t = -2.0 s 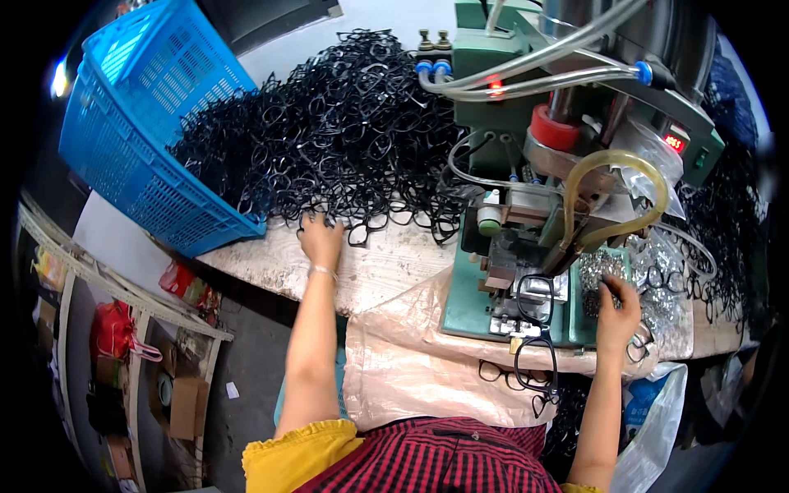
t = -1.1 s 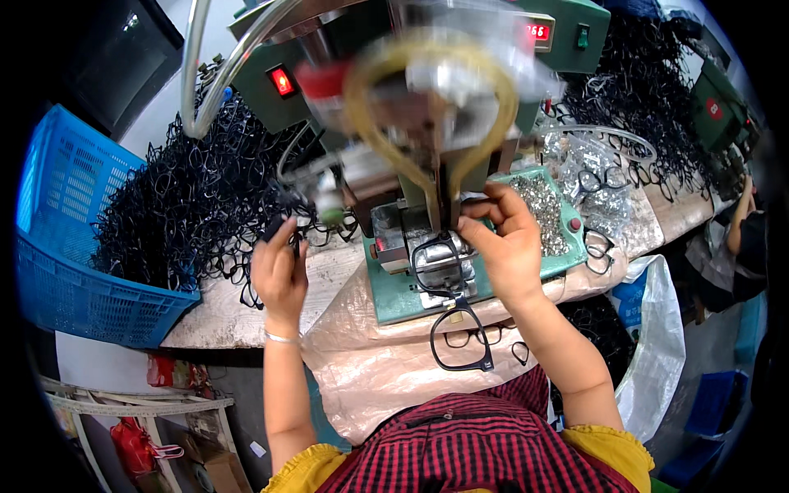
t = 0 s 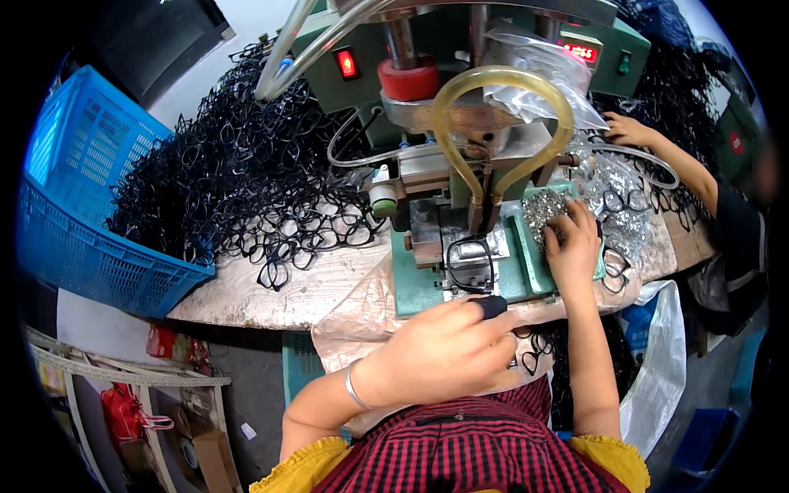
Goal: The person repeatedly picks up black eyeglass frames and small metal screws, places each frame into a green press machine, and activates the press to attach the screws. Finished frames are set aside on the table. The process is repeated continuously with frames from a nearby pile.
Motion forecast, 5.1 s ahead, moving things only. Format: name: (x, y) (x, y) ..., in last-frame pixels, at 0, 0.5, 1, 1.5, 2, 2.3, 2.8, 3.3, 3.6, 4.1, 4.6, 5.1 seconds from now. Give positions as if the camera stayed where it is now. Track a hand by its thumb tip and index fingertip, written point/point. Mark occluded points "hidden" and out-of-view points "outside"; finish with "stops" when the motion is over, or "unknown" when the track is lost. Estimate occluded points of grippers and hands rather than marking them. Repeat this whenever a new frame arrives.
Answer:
black eyeglass frame: (473, 293) (405, 360) stops
black eyeglass frame: hidden hidden hidden hidden (302, 268) (363, 307) (476, 296) (426, 368) stops
black eyeglass frame: hidden hidden hidden hidden hidden hidden hidden hidden hidden hidden (342, 257) (368, 217)
left hand: (501, 364)/(498, 344) (439, 252)/(445, 238) (413, 258)/(412, 245) (347, 250)/(352, 238) (286, 240)/(310, 234) (356, 280)/(393, 289) (489, 278)/(506, 296) (358, 306)/(353, 299) (262, 270)/(268, 254) (293, 250)/(293, 241) (323, 242)/(326, 239) (357, 244)/(364, 229)
right hand: (552, 232)/(557, 225) (561, 221)/(562, 216) (581, 249)/(584, 240) (494, 224)/(509, 188) (489, 265)/(503, 219) (469, 276)/(457, 256) (601, 233)/(601, 225) (567, 232)/(567, 221) (536, 225)/(534, 211) (581, 263)/(580, 256) (494, 219)/(507, 197) (486, 242)/(500, 200)

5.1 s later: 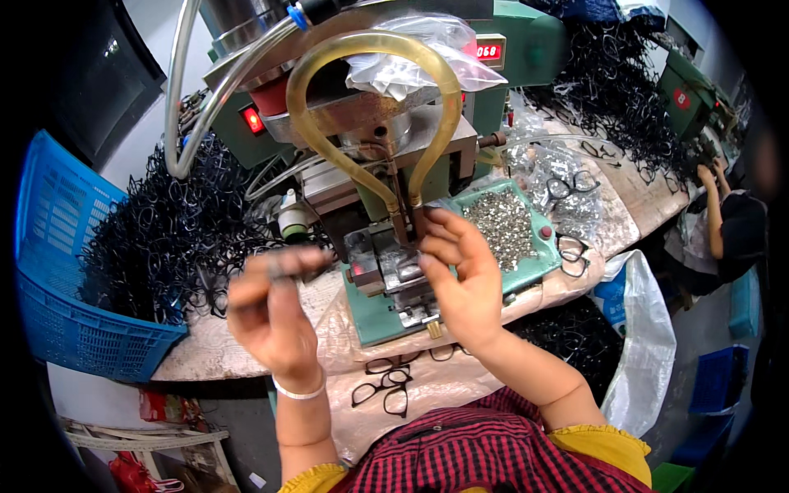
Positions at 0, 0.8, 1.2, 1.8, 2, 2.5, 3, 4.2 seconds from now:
black eyeglass frame: (290, 266) (431, 322) stops
black eyeglass frame: hidden hidden hidden hidden (302, 281) (273, 257) (417, 313) (393, 381)
left hand: (291, 290)/(294, 275) (410, 356)/(410, 346) (250, 310)/(248, 301) (257, 254)/(265, 261) (287, 271)/(291, 270) (261, 263)/(264, 249) (410, 335)/(420, 330) (284, 324)/(282, 307)
right hand: (425, 260)/(431, 217) (520, 218)/(520, 210) (488, 223)/(487, 213) (504, 263)/(501, 257) (435, 239)/(442, 205) (420, 260)/(439, 202) (508, 244)/(514, 240) (523, 243)/(521, 233)

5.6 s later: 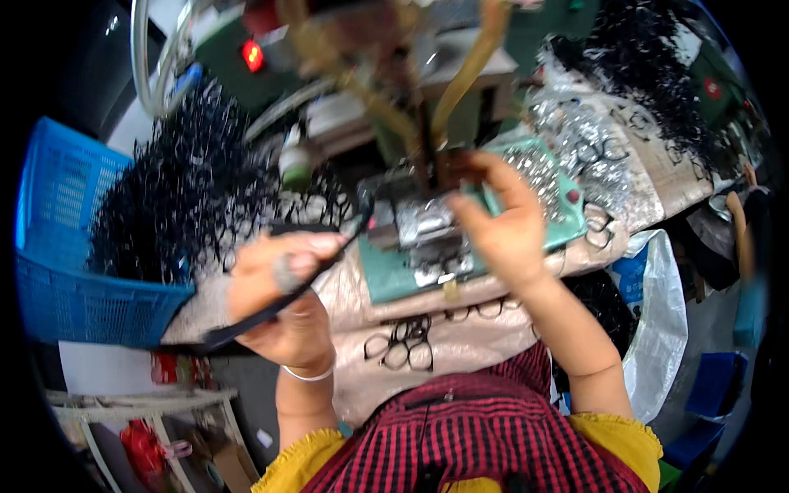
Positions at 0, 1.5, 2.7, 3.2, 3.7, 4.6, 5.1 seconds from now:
black eyeglass frame: (302, 286) (312, 236) (261, 166) (280, 192) (416, 299) (434, 273) (434, 273)
left hand: (310, 302)/(303, 254) (315, 249)/(308, 232) (245, 190)/(259, 170) (243, 200)/(255, 178) (416, 311)/(416, 306) (196, 290)/(188, 275) (268, 246)/(261, 225)
right hand: (455, 199)/(458, 158) (473, 196)/(481, 174) (425, 209)/(462, 153) (421, 203)/(454, 143) (509, 177)/(512, 162) (542, 191)/(542, 184) (560, 213)/(561, 205)

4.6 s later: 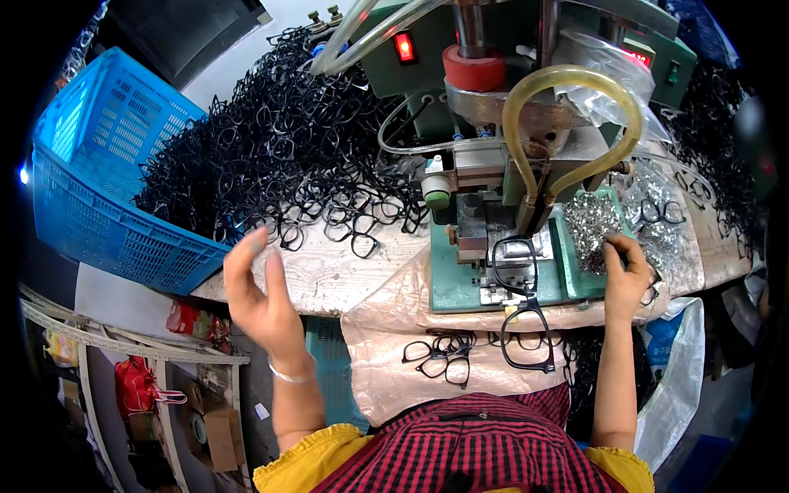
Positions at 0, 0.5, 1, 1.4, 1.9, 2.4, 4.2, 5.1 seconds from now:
black eyeglass frame: (433, 348) (433, 348) (433, 348) (433, 348) (433, 348) (444, 336) hidden hidden
black eyeglass frame: hidden hidden (356, 218) (352, 245) (358, 266) hidden (527, 330) (518, 307)
left hand: (266, 260)/(262, 244) (338, 234)/(335, 213) (361, 224)/(363, 220) (378, 242)/(377, 227) (372, 264)/(385, 268) (417, 348)/(397, 342) (552, 379)/(569, 372) (518, 331)/(539, 322)
right hand: (608, 245)/(610, 237) (618, 268)/(621, 261) (540, 223)/(557, 185) (528, 226)/(548, 183) (699, 262)/(718, 230) (522, 353)/(536, 321) (502, 336)/(504, 314) (625, 243)/(628, 229)

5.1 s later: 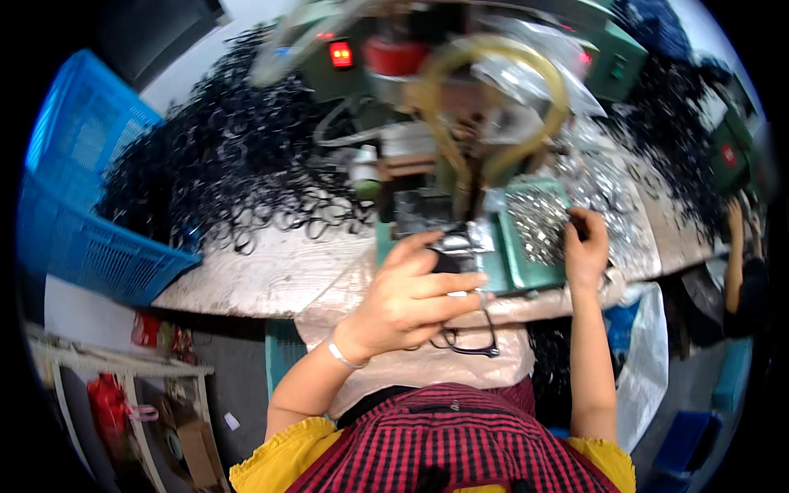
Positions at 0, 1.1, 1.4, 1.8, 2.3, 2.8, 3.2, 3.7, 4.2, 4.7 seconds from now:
black eyeglass frame: (465, 293) (430, 334) stops
black eyeglass frame: hidden hidden (314, 214) (300, 218) (449, 293) (460, 280) (455, 286) stops
black eyeglass frame: hidden hidden hidden hidden hidden hidden hidden hidden (268, 227) (326, 193)
left hand: (455, 311)/(476, 300) (294, 205)/(291, 205) (307, 202)/(314, 205) (298, 233)/(308, 217) (443, 312)/(450, 300) (452, 302)/(465, 290) (343, 247)/(339, 231) (252, 194)/(250, 198) (262, 206)/(265, 216) (322, 215)/(325, 194)
right hand: (570, 225)/(572, 211) (545, 236)/(545, 227) (522, 241)/(520, 226) (470, 218)/(485, 181) (551, 262)/(561, 243) (530, 225)/(534, 219) (549, 208)/(547, 201) (542, 222)/(542, 214) (510, 230)/(509, 220) (465, 216)/(482, 180)

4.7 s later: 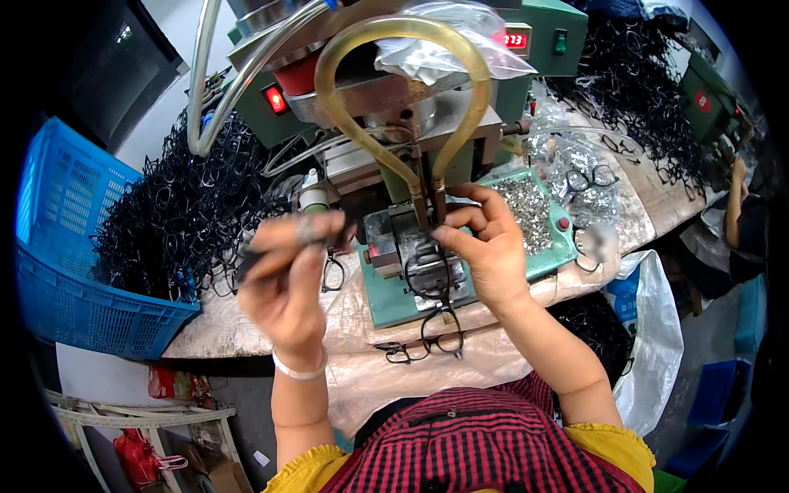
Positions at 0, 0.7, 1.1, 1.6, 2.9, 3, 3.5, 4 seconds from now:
black eyeglass frame: (293, 244) (439, 302) (459, 299) (417, 357) stops
black eyeglass frame: hidden hidden hidden hidden (276, 285) (305, 344) (443, 301) (443, 305)
left hand: (296, 264)/(295, 242) (441, 322)/(446, 311) (436, 329)/(446, 316) (271, 236)/(263, 244) (252, 277)/(268, 280) (268, 347)/(282, 351) (445, 322)/(456, 308) (428, 336)/(428, 312)
right hand: (440, 232)/(452, 192) (530, 217)/(534, 211) (515, 212)/(514, 204) (568, 177)/(572, 163) (438, 256)/(452, 198) (455, 274)/(458, 210) (529, 226)/(535, 222) (531, 208)/(532, 200)

